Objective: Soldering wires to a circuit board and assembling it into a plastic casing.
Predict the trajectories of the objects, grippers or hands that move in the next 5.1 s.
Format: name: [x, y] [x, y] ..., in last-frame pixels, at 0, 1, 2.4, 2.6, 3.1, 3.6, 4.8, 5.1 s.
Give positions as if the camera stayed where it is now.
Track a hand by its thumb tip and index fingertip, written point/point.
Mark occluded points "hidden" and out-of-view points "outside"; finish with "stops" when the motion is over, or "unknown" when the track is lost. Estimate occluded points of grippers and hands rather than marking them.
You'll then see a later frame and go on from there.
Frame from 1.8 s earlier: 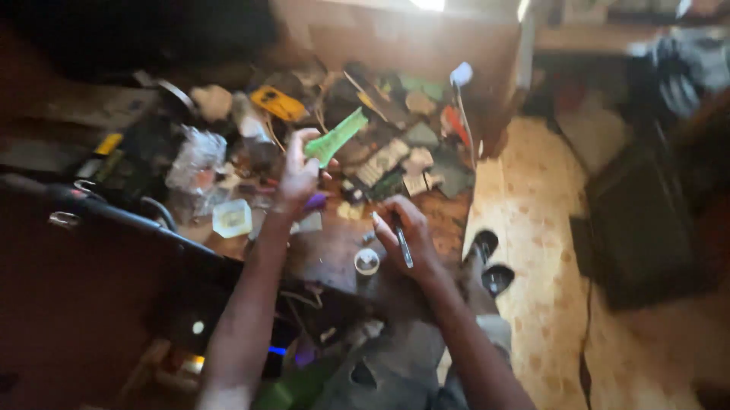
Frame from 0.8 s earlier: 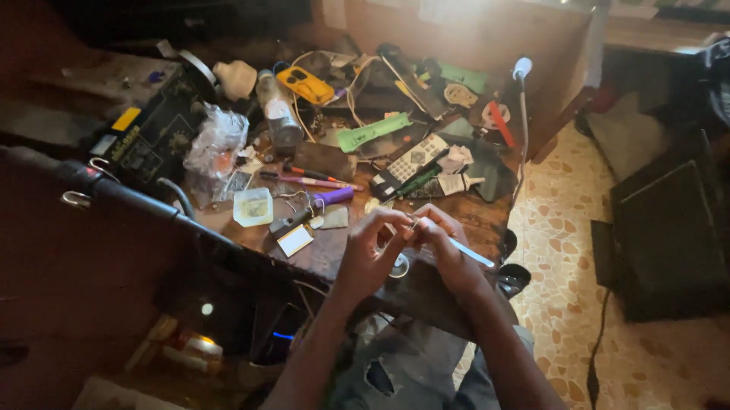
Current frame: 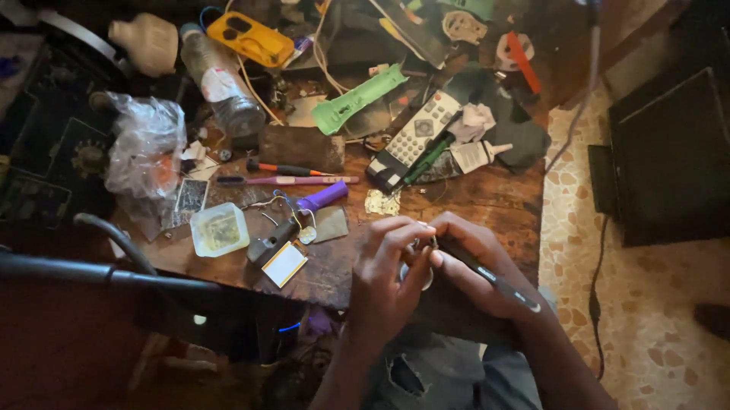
black tweezers: [487, 276] [488, 282] [472, 294] [474, 295] [474, 295] [465, 297] [482, 295] [481, 290]
left hand: [428, 248]/[429, 231] [430, 245]/[432, 220] [415, 244]/[426, 242] [416, 244]/[422, 241] [420, 247]/[422, 246] [421, 247]/[422, 247] [434, 259]/[428, 241] [438, 259]/[426, 243]
right hand: [435, 254]/[426, 253] [437, 250]/[427, 235] [427, 253]/[431, 251] [427, 254]/[434, 252] [429, 256]/[432, 258] [431, 249]/[430, 249] [434, 256]/[418, 247] [433, 252]/[424, 256]

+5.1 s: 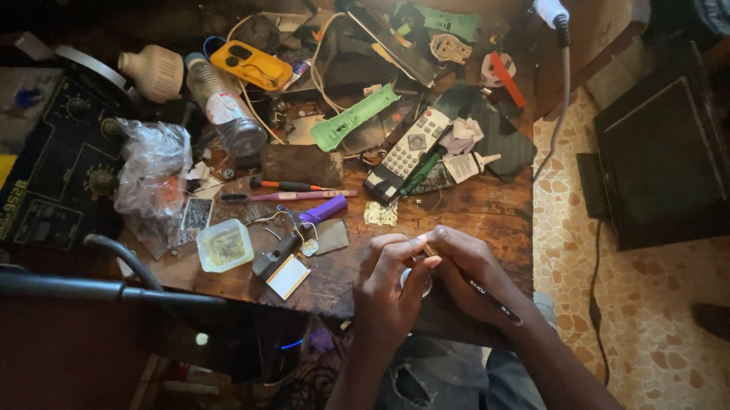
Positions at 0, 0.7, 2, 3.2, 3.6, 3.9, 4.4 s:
black tweezers: [477, 287] [479, 288] [493, 292] [469, 299] stops
right hand: [429, 253]/[421, 258] [435, 250]/[425, 255] [445, 253]/[425, 259] [427, 255]/[428, 254] [427, 258]/[429, 256] [427, 257]/[429, 255] [432, 248]/[430, 247]

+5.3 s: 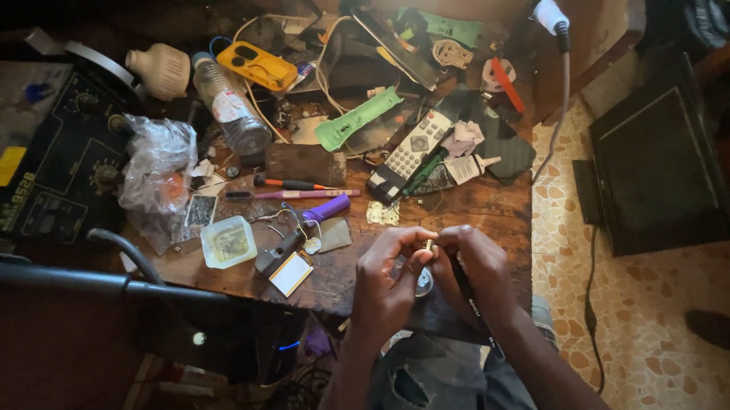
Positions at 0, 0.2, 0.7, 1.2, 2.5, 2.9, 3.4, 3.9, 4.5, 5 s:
black tweezers: [470, 296] [468, 299] [477, 299] [470, 296] [468, 295] [467, 298] [467, 292] [484, 262] [483, 254] [449, 245]
small circuit board with switch: [429, 244] [428, 244] [430, 248] [432, 252] [431, 250] [431, 250] [431, 243] [414, 247] stops
left hand: [430, 248]/[433, 237] [429, 248]/[434, 238] [431, 253]/[434, 240] [435, 257]/[434, 243] [420, 249]/[426, 242] [422, 248]/[426, 240] [424, 244]/[424, 231] [389, 237]/[413, 244] [397, 240]/[401, 233] [398, 258]/[406, 247]
right hand: [438, 246]/[439, 247] [438, 245]/[438, 247] [437, 253]/[436, 250] [436, 263]/[445, 245] [430, 260]/[431, 257] [431, 259]/[426, 258] [431, 253]/[437, 234] [468, 229]/[451, 224] [450, 227]/[448, 229] [443, 261]/[434, 233]

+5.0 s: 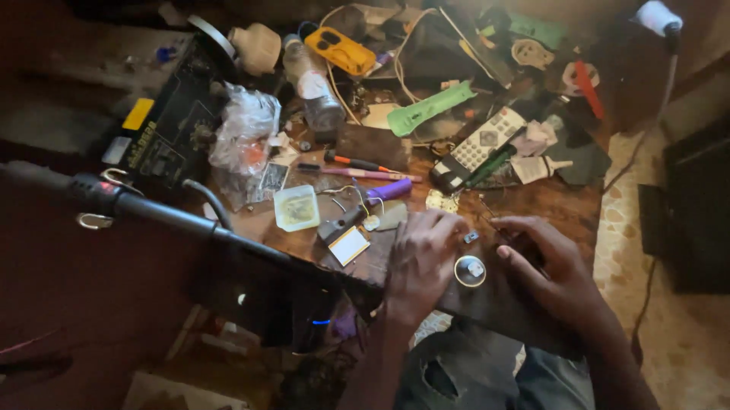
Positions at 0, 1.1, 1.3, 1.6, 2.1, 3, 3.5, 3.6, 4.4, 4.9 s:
small circuit board with switch: [470, 237] [470, 237] [466, 234] [460, 229] [450, 220] [449, 216] [449, 215] [449, 214] [442, 236] [442, 236]
left hand: [455, 244]/[465, 235] [479, 245]/[486, 233] [488, 253]/[498, 244] [480, 245]/[485, 243] [464, 232]/[472, 230] [428, 108]/[429, 100] [461, 235]/[468, 229] [459, 228]/[465, 222] [437, 220]/[440, 208] [454, 233]/[458, 216]
right hand: [501, 253]/[495, 225] [519, 242]/[508, 219] [515, 240]/[506, 222] [512, 243]/[504, 225] [511, 251]/[508, 235] [528, 261]/[524, 245] [525, 249]/[522, 231] [525, 249]/[524, 228] [504, 271]/[503, 256] [507, 279]/[503, 264]

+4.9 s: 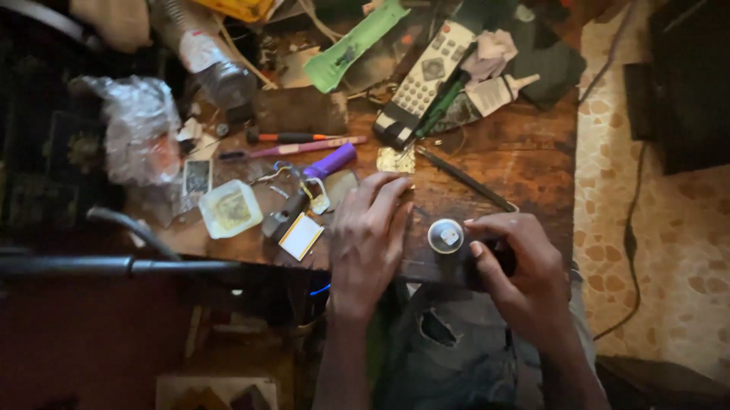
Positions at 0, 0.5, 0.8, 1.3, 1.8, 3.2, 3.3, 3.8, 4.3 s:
thin blue and yellow wires: [310, 184] [310, 184] [310, 184] [310, 184] hidden [306, 188] [294, 186] [285, 190] [319, 199]
left hand: [410, 204]/[411, 183] [416, 210]/[408, 214] [430, 223]/[423, 223] [430, 224]/[421, 224] [349, 206]/[342, 204] [327, 216]/[311, 210] [320, 206]/[311, 211] [276, 212]/[287, 211] [297, 216]/[306, 183]

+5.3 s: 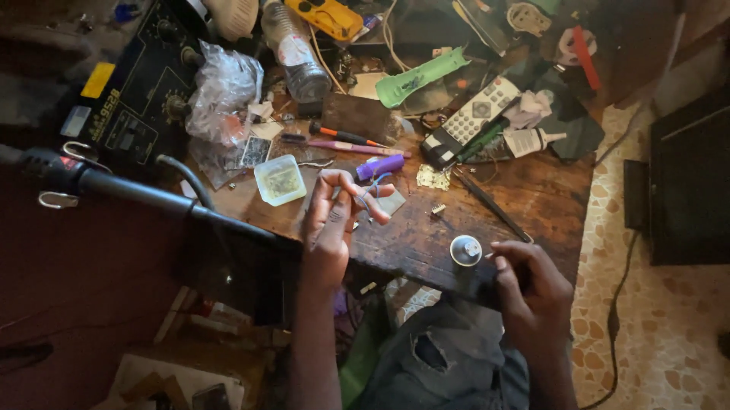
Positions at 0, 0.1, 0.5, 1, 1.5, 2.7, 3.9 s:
thin blue and yellow wires: [378, 182] [385, 188] [386, 202] [401, 193] [423, 192] [411, 191] [419, 195]
left hand: [344, 193]/[355, 197] [349, 192]/[359, 198] [370, 197]/[379, 200] [361, 191]/[371, 194] [405, 202]/[387, 195] [407, 199]/[410, 195] [417, 207]/[413, 199]
right hand: [504, 261]/[495, 250] [501, 257]/[493, 248] [408, 217]/[395, 181] [433, 195]/[423, 192] [443, 191]/[433, 192] [418, 202]/[419, 195] [421, 201]/[424, 197]

